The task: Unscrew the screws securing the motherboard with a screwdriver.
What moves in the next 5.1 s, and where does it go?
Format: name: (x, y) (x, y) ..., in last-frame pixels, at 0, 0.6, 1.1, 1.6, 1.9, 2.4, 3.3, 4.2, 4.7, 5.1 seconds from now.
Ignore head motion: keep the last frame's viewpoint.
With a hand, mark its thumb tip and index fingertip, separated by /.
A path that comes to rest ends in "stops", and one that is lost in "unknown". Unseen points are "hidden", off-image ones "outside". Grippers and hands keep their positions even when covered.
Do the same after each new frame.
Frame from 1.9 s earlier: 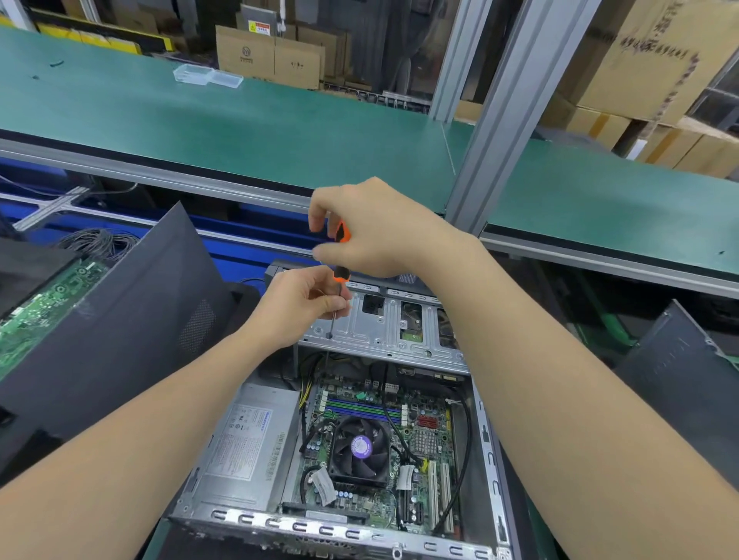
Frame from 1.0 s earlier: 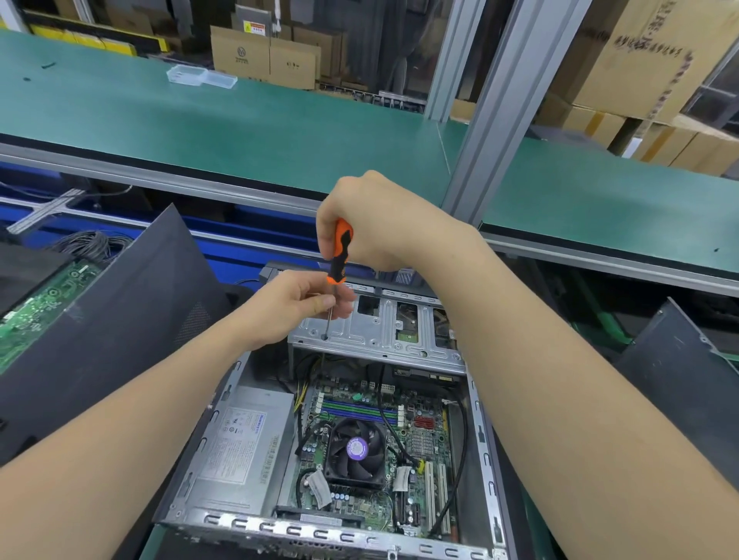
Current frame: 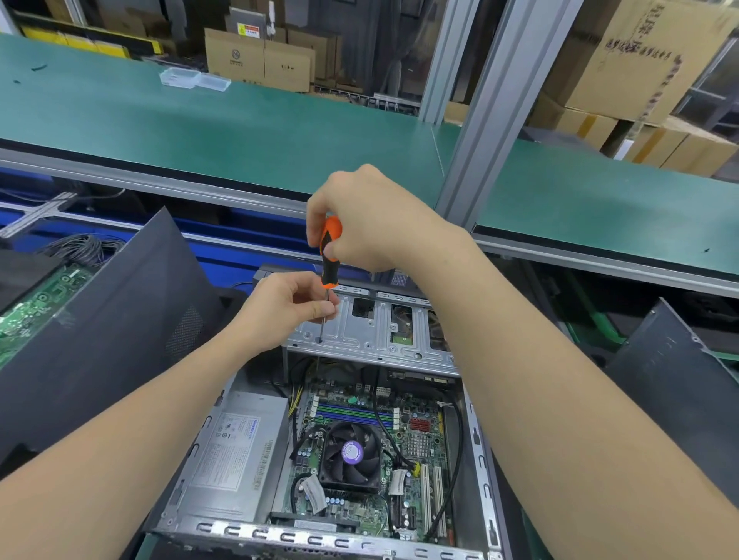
orange and black screwdriver: (329, 281) (329, 284) (328, 283) (341, 256) (346, 241) (356, 232) (414, 211) (339, 313) (328, 332) (328, 329)
left hand: (329, 307)/(326, 308) (338, 314)/(316, 309) (338, 329)/(327, 308) (278, 375)/(280, 390) (295, 381)/(293, 383) (317, 374)/(311, 386) (312, 359)/(320, 354) (334, 357)/(339, 361) (330, 367)/(323, 380) (328, 367)/(326, 379)
right hand: (341, 240)/(319, 247) (288, 230)/(334, 230) (322, 254)/(323, 243) (332, 217)/(340, 209) (336, 201)/(348, 193) (355, 198)/(360, 190) (420, 147)/(433, 134) (340, 273)/(348, 260) (322, 295)/(330, 283) (321, 291)/(330, 280)

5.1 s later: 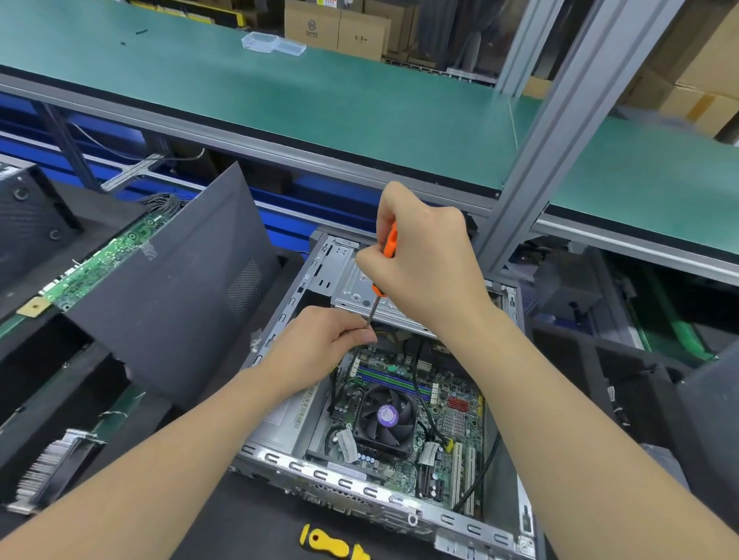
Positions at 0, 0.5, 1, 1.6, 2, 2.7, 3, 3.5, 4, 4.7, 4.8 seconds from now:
orange and black screwdriver: (379, 289) (378, 287) (377, 279) (365, 274) (375, 276) (379, 273) (379, 277) (383, 271) (372, 276) stops
left hand: (374, 327)/(370, 340) (373, 324)/(372, 337) (368, 322)/(373, 325) (371, 306)/(374, 309) (380, 313)/(376, 318) (377, 306)/(373, 314) (385, 315)/(353, 323) (376, 298)/(384, 283) (384, 304)/(356, 306) (381, 304)/(379, 307) (381, 307)/(373, 310)
right hand: (378, 246)/(388, 235) (378, 244)/(386, 233) (349, 211)/(390, 227) (372, 251)/(351, 244) (354, 198)/(404, 209) (403, 244)/(371, 249) (338, 196)/(408, 214) (404, 235)/(375, 241) (338, 219)/(380, 219) (389, 267)/(361, 233) (383, 265)/(356, 234)

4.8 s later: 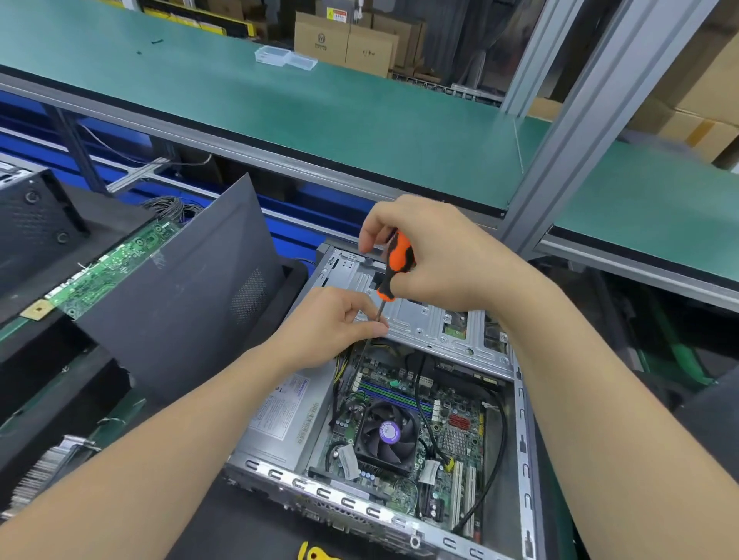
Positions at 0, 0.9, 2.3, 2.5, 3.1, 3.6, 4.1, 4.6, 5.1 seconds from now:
orange and black screwdriver: (386, 293) (383, 283) (380, 281) (380, 283) (378, 287) (377, 287) (376, 288) (377, 293) (392, 271)
left hand: (388, 324)/(379, 327) (367, 343)/(359, 324) (371, 344)/(366, 347) (370, 344)/(364, 348) (370, 348)/(364, 351) (370, 348)/(363, 350) (370, 349)/(361, 353) (378, 361)/(345, 356) (373, 364)/(363, 344)
right hand: (393, 284)/(368, 254) (389, 250)/(390, 218) (382, 248)/(389, 223) (382, 248)/(390, 223) (378, 252)/(386, 227) (376, 253)/(383, 224) (376, 256)/(382, 225) (343, 260)/(368, 238) (369, 235)/(386, 231)

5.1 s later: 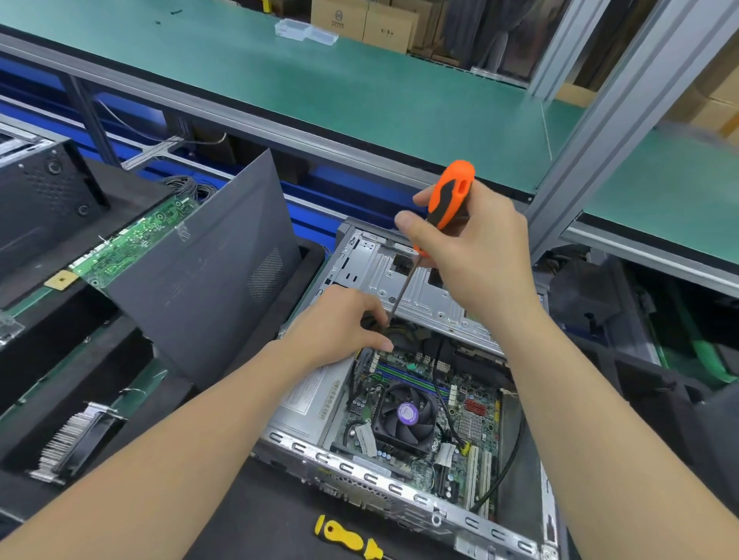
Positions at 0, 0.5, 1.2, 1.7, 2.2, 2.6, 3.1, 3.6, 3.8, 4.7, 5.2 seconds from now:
orange and black screwdriver: (425, 248) (507, 209) (574, 231) (485, 273) (409, 304) (401, 304) (397, 308) (395, 308) (395, 309) (395, 310) (392, 315)
left hand: (394, 346)/(384, 325) (386, 352)/(384, 330) (387, 292)/(386, 295) (398, 333)/(420, 338) (403, 337)/(401, 354) (395, 335)/(384, 360) (394, 336)/(380, 363) (388, 340)/(376, 365) (388, 340)/(377, 364) (393, 341)/(376, 366) (394, 347)/(365, 370)
right hand: (403, 210)/(419, 207) (503, 158)/(519, 162) (581, 172)/(592, 175) (474, 226)/(489, 225) (394, 270)/(419, 279) (382, 274)/(404, 276) (378, 278)/(399, 280) (378, 279)/(398, 282) (378, 279)/(399, 280) (378, 283)/(398, 283) (371, 313)/(383, 297)

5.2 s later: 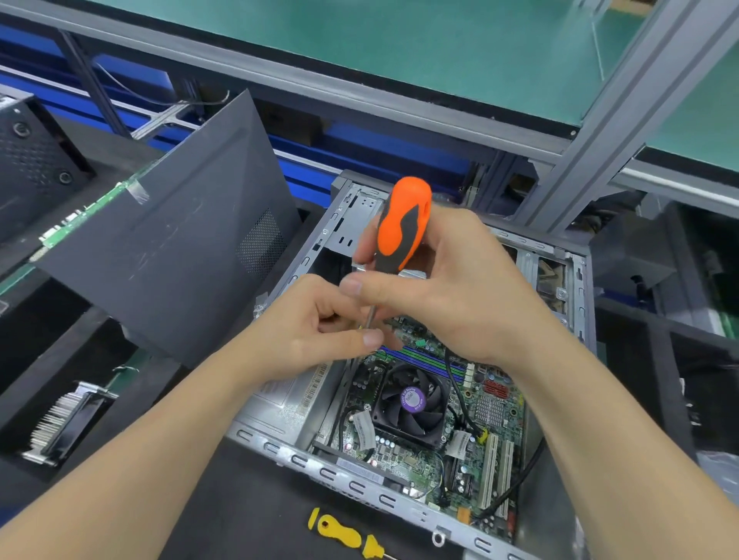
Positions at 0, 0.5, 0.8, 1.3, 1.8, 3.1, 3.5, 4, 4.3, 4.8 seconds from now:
orange and black screwdriver: (381, 286) (377, 333) (380, 326) (360, 339) (344, 329) (364, 334) (373, 346) (371, 326) (381, 346) (378, 333)
left hand: (386, 328)/(350, 357) (384, 382)/(368, 383) (392, 376)/(376, 379) (369, 324)/(315, 325) (389, 352)/(375, 307) (372, 346)/(387, 313) (369, 331)/(339, 336) (402, 364)/(368, 334) (379, 354)/(350, 344) (385, 361)/(344, 331)
right hand: (351, 285)/(366, 264) (303, 218)/(403, 256) (344, 235)/(413, 265) (398, 307)/(323, 325) (244, 248)/(402, 256) (343, 284)/(356, 286) (405, 319)/(365, 343) (298, 252)/(414, 255) (349, 313)/(366, 289) (382, 336)/(329, 277)

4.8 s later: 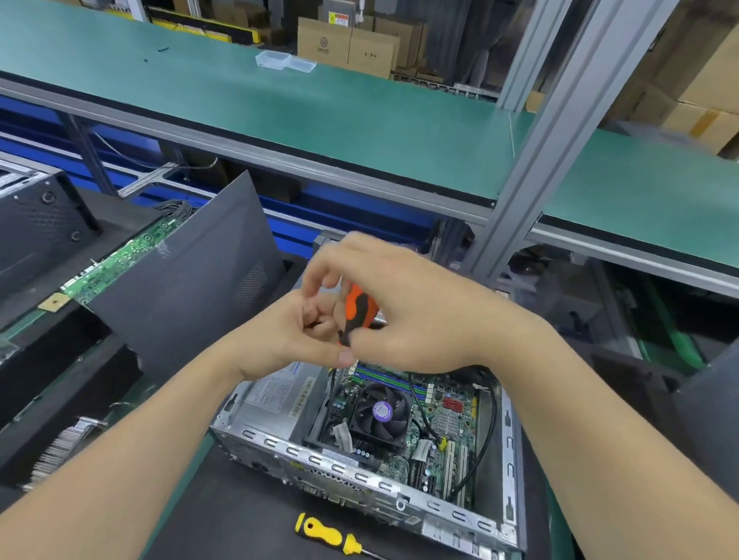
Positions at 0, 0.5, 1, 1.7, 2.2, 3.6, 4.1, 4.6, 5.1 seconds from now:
orange and black screwdriver: (349, 341) (343, 323) (379, 282) (496, 240) (543, 246) (538, 330) (524, 326) (512, 326) (510, 325)
left hand: (354, 363)/(326, 344) (352, 370)/(355, 351) (344, 343)/(360, 336) (366, 406)/(372, 371) (391, 395)/(381, 381) (458, 362)/(471, 369) (478, 369)/(480, 374) (473, 371)/(472, 377) (471, 371)/(471, 376)
right hand: (350, 338)/(318, 303) (320, 297)/(354, 301) (367, 246)/(393, 260) (503, 195)/(522, 220) (556, 198)/(572, 226) (526, 301)/(556, 321) (521, 291)/(549, 314) (508, 295)/(535, 313) (506, 293)/(531, 311)

